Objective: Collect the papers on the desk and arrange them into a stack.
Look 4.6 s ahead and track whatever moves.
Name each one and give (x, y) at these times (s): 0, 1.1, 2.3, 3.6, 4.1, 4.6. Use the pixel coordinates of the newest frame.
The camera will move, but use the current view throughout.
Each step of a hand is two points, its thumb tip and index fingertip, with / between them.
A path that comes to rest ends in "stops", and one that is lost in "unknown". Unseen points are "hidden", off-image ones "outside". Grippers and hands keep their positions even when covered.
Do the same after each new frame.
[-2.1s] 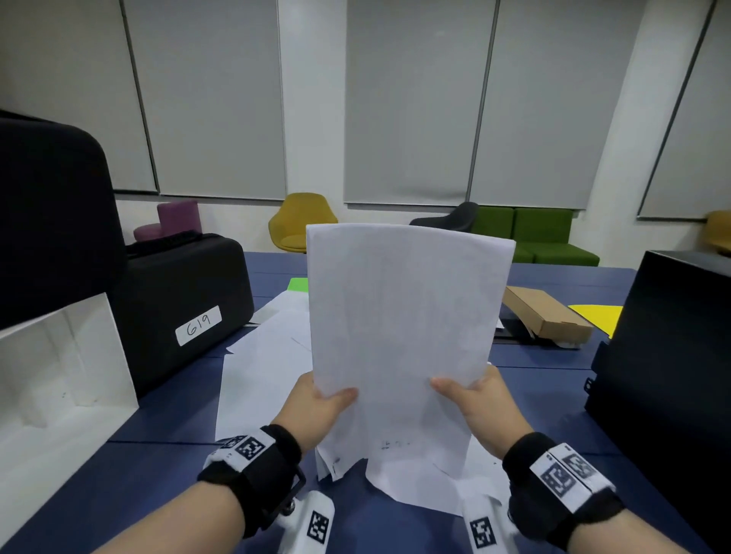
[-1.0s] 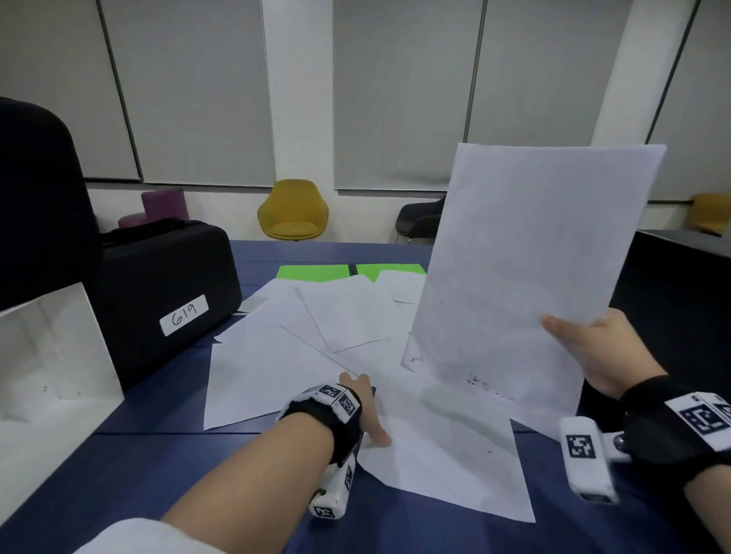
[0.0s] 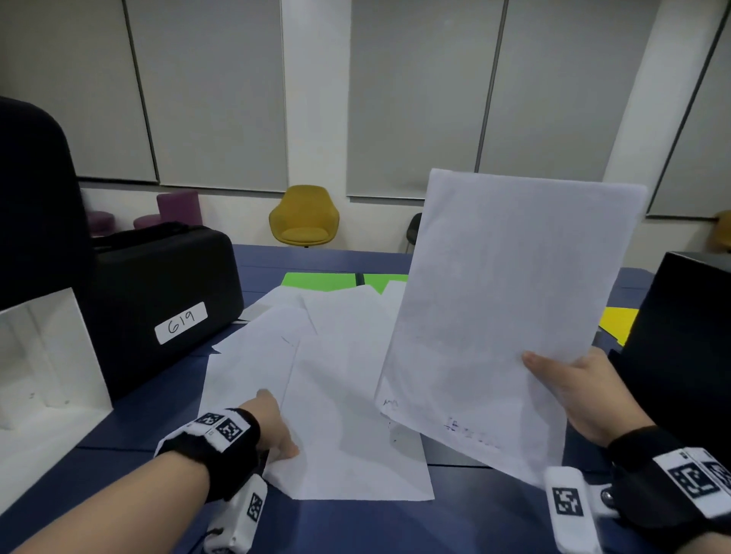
stack of white papers: (503, 320) (501, 322) (495, 316) (457, 301) (409, 348) (433, 276)
small bunch of white sheets: (346, 400) (346, 393) (353, 379) (320, 283) (312, 317) (323, 237)
left hand: (291, 450)/(266, 415) (353, 427)/(342, 387) (325, 348)/(317, 347) (311, 287)/(317, 270) (344, 347)/(346, 309) (334, 325)/(337, 294)
right hand: (521, 353)/(515, 338) (517, 353)/(511, 344) (512, 344)/(502, 330) (479, 340)/(473, 312) (449, 371)/(464, 330) (484, 312)/(482, 279)

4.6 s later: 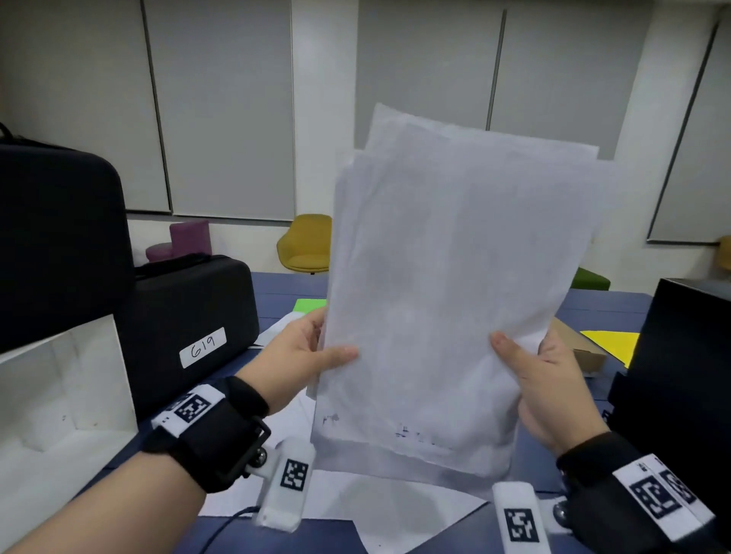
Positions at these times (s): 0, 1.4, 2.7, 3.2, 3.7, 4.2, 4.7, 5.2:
stack of white papers: (445, 303) (429, 363) (422, 369) (425, 373) (428, 377) (429, 380) (425, 379) (424, 382)
left hand: (358, 347)/(358, 319) (397, 301)/(373, 268) (382, 255)/(360, 213) (383, 308)/(384, 293) (378, 254)/(338, 209) (376, 308)/(336, 275) (390, 332)/(384, 308) (385, 324)/(377, 301)
right hand: (493, 335)/(490, 305) (479, 304)/(490, 266) (479, 280)/(487, 248) (495, 298)/(512, 258) (472, 336)/(470, 323) (490, 358)/(474, 341) (477, 351)/(470, 317) (492, 289)/(525, 231)

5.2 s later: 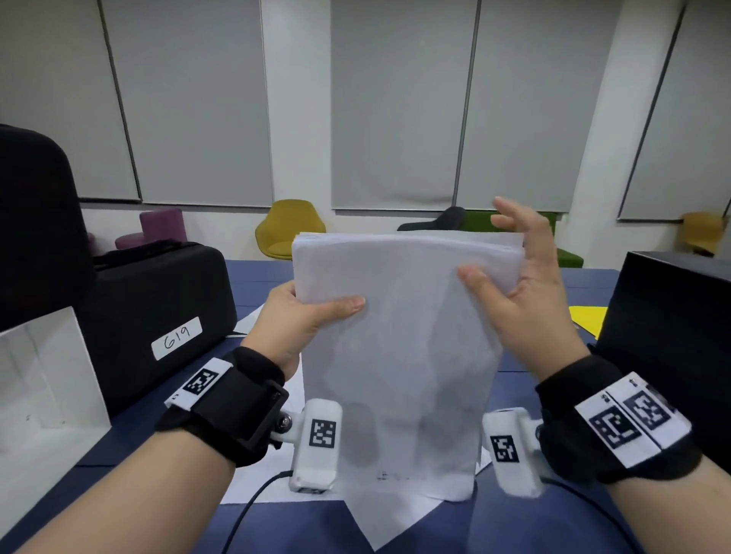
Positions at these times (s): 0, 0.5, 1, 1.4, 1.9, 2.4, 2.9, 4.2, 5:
stack of white papers: (400, 360) (405, 362) (407, 370) (400, 356) (395, 352) (390, 352) (446, 345) (460, 316) (456, 319)
loose bunch of white sheets: (265, 466) (265, 466) (265, 466) (265, 466) (265, 466) (265, 466) (286, 438) (334, 455) (321, 439)
left hand: (360, 304)/(353, 282) (363, 308)/(360, 292) (361, 313)/(361, 296) (359, 330)/(359, 312) (356, 345)/(359, 328) (358, 367)/(355, 349) (317, 423)/(286, 402) (332, 488)/(328, 444) (252, 415)/(244, 423)
right hand: (465, 265)/(496, 206) (473, 272)/(495, 265) (449, 320)/(446, 300) (434, 347)/(430, 321) (431, 355)/(428, 333) (430, 374)/(420, 359) (483, 362)/(471, 351) (498, 347)/(482, 325) (499, 341)/(481, 324)

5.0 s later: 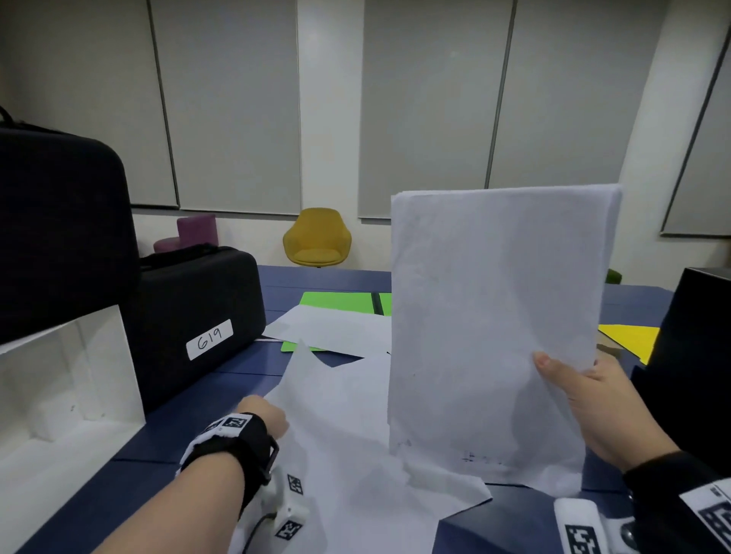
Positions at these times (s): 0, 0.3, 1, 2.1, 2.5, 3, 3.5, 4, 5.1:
stack of white papers: (495, 334) (493, 320) (482, 325) (469, 340) (480, 336) (477, 315) (463, 340) (454, 347) (431, 371)
loose bunch of white sheets: (348, 451) (355, 442) (342, 453) (329, 488) (302, 441) (300, 322) (320, 372) (345, 345) hidden
left hand: (277, 421)/(269, 428) (358, 435)/(308, 411) (295, 423)/(283, 417) (255, 468)/(228, 449) (245, 391)/(242, 378) (294, 288)/(301, 273) (359, 314)/(372, 282) (381, 353)/(386, 332) (383, 326)/(362, 301)
right hand: (543, 359)/(520, 340) (532, 338)/(519, 321) (532, 364)/(506, 339) (525, 381)/(497, 343) (535, 383)/(505, 348) (513, 368)/(504, 335) (511, 374)/(495, 338) (507, 356)/(525, 332) (484, 359)/(491, 319)

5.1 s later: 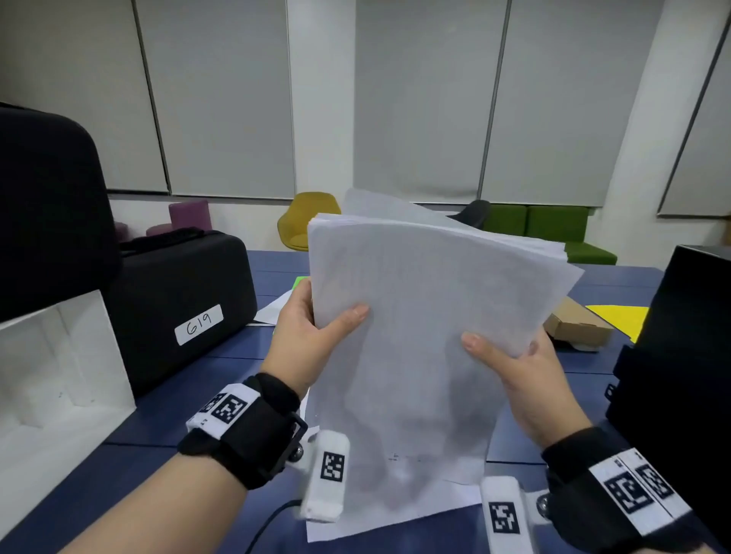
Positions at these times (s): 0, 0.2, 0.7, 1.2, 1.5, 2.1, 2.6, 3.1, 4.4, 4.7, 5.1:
stack of white papers: (417, 352) (416, 339) (410, 345) (413, 345) (416, 342) (413, 342) (408, 342) (414, 335) (411, 359) (416, 345) (414, 358)
left hand: (367, 308)/(347, 283) (372, 293)/(364, 279) (365, 326)/(353, 309) (382, 276)/(358, 259) (357, 213)/(346, 164) (353, 206)/(350, 216) (364, 287)/(341, 259) (377, 286)/(368, 263) (373, 337)/(372, 311) (371, 333)/(372, 315) (383, 344)/(375, 319)
right hand: (470, 339)/(479, 299) (455, 320)/(460, 299) (448, 324)/(455, 292) (463, 269)/(479, 235) (473, 263)/(474, 235) (466, 290)/(464, 263) (453, 319)/(456, 291) (457, 325)/(458, 294) (469, 284)/(493, 240) (461, 346)/(453, 316) (461, 335)/(456, 319)

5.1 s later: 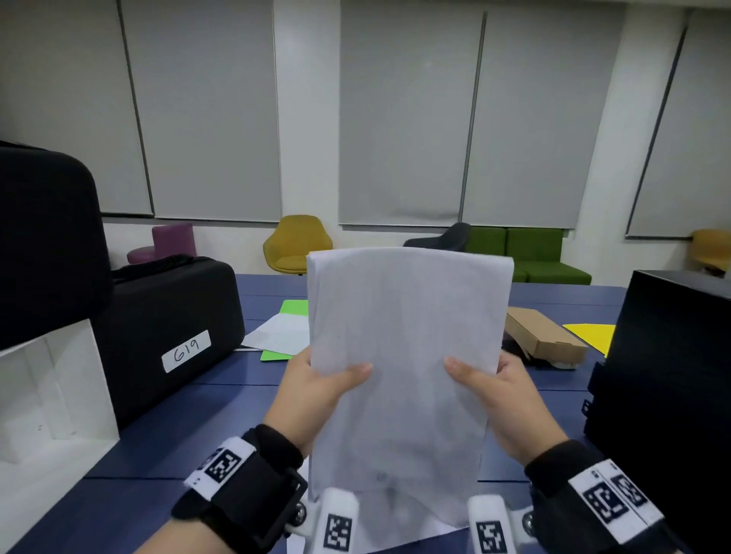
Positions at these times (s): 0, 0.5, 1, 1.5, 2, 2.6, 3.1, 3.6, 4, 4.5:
stack of white papers: (402, 379) (401, 380) (403, 381) (404, 377) (406, 376) (406, 378) (413, 402) (462, 394) (501, 367) (521, 371)
single white sheet: (388, 525) (388, 525) (388, 525) (388, 525) (388, 525) (388, 525) (388, 525) (388, 525) (352, 466) (344, 467)
left hand: (373, 367)/(364, 342) (363, 369)/(367, 354) (361, 350)/(368, 338) (362, 340)/(360, 320) (363, 359)/(360, 340) (360, 381)/(355, 360) (361, 417)/(364, 392) (311, 414)/(304, 411) (329, 450)/(290, 438) (318, 452)/(314, 438)
right hand: (445, 356)/(440, 341) (437, 380)/(424, 368) (442, 360)/(438, 348) (462, 358)/(450, 332) (451, 369)/(448, 348) (448, 398)/(443, 379) (451, 426)/(445, 395) (494, 398)/(485, 385) (541, 393)/(521, 372) (548, 391)/(538, 375)

